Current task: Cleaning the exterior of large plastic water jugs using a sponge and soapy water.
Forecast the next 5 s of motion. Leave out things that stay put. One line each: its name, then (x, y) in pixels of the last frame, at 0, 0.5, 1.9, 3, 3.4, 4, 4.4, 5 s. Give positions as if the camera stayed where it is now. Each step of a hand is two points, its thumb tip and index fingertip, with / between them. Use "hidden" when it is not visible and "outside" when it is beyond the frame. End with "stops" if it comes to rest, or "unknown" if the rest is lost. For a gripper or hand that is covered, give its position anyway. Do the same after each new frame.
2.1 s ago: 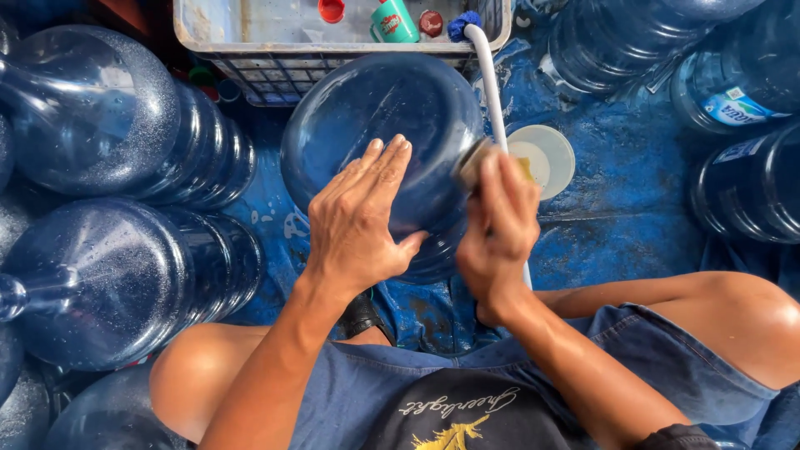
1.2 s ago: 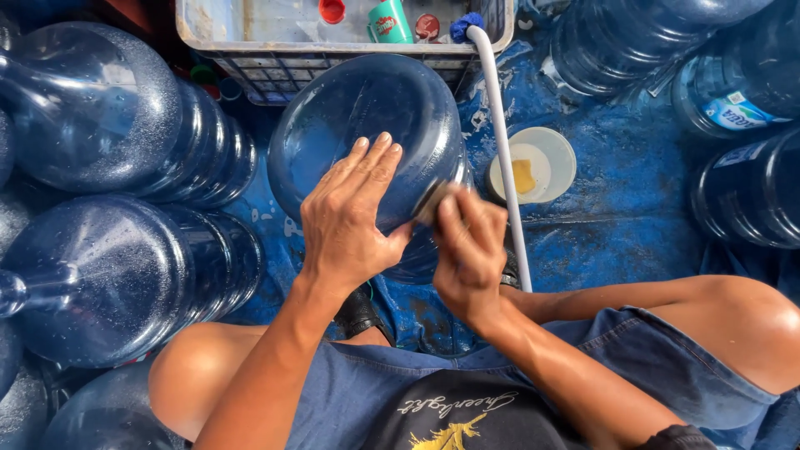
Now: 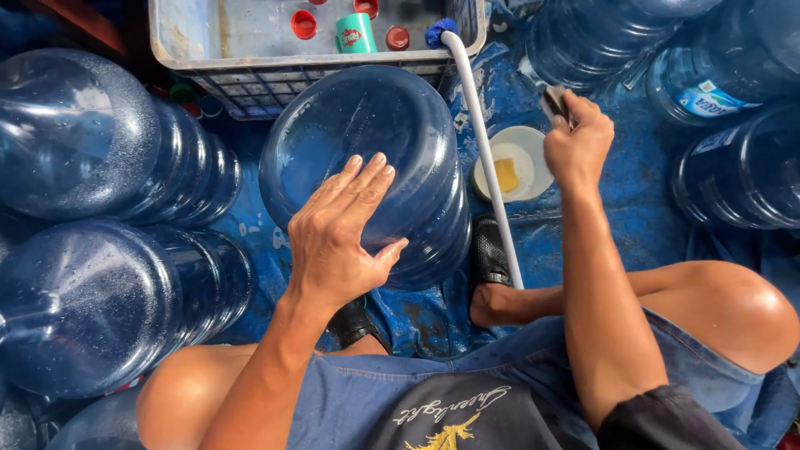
large blue plastic water jug: (365, 169) (366, 163) (372, 170) (376, 178) (359, 172) (348, 174) (346, 180) (338, 184)
small brown scrubbing sponge: (556, 106) (504, 176) (422, 190) (477, 145) (442, 199) (426, 210) (423, 161) (405, 211)
left hand: (394, 242)/(394, 172) (392, 249)/(394, 174) (382, 255)/(400, 187) (402, 283)/(411, 195) (383, 271)/(399, 177) (375, 264)/(379, 169) (374, 270)/(370, 163) (373, 266)/(359, 158)
right hand: (564, 126)/(564, 93) (502, 180)/(510, 178) (451, 212)/(418, 189) (505, 178)/(470, 149) (452, 229)/(446, 208) (437, 225)/(430, 213) (438, 186)/(423, 162) (420, 238)/(407, 216)

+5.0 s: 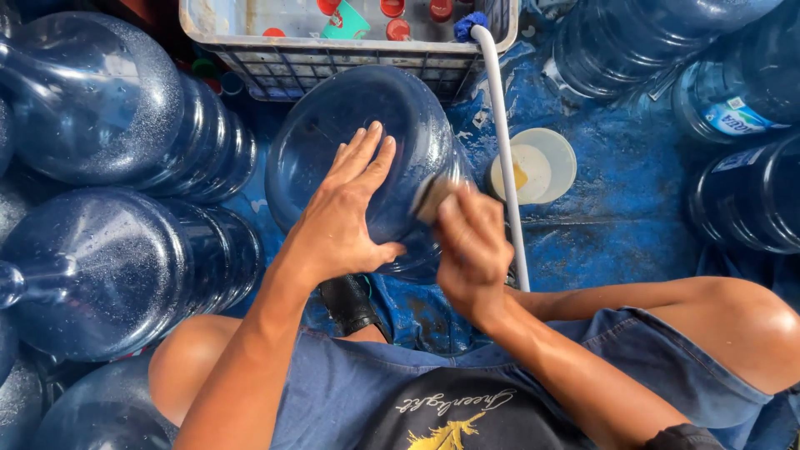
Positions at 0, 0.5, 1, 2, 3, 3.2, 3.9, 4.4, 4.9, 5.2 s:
small brown scrubbing sponge: (434, 199) (463, 137) (453, 218) (486, 180) (443, 197) (416, 223) (418, 234) (435, 182) (399, 265) (430, 204)
left hand: (394, 252)/(393, 141) (402, 250)/(415, 166) (391, 243)/(418, 167) (417, 229)/(431, 171) (405, 155)/(406, 117) (383, 141)/(378, 102) (383, 140)/(373, 106) (390, 143)/(377, 108) (399, 149)/(386, 107) (408, 184)/(392, 125)
right hand: (444, 228)/(437, 204) (482, 176)/(460, 135) (472, 234)/(460, 220) (483, 215)/(495, 172) (446, 215)/(443, 204) (429, 228)/(417, 218) (434, 248)/(418, 234) (442, 208)/(438, 183) (420, 295)/(397, 270) (447, 266)/(441, 201)

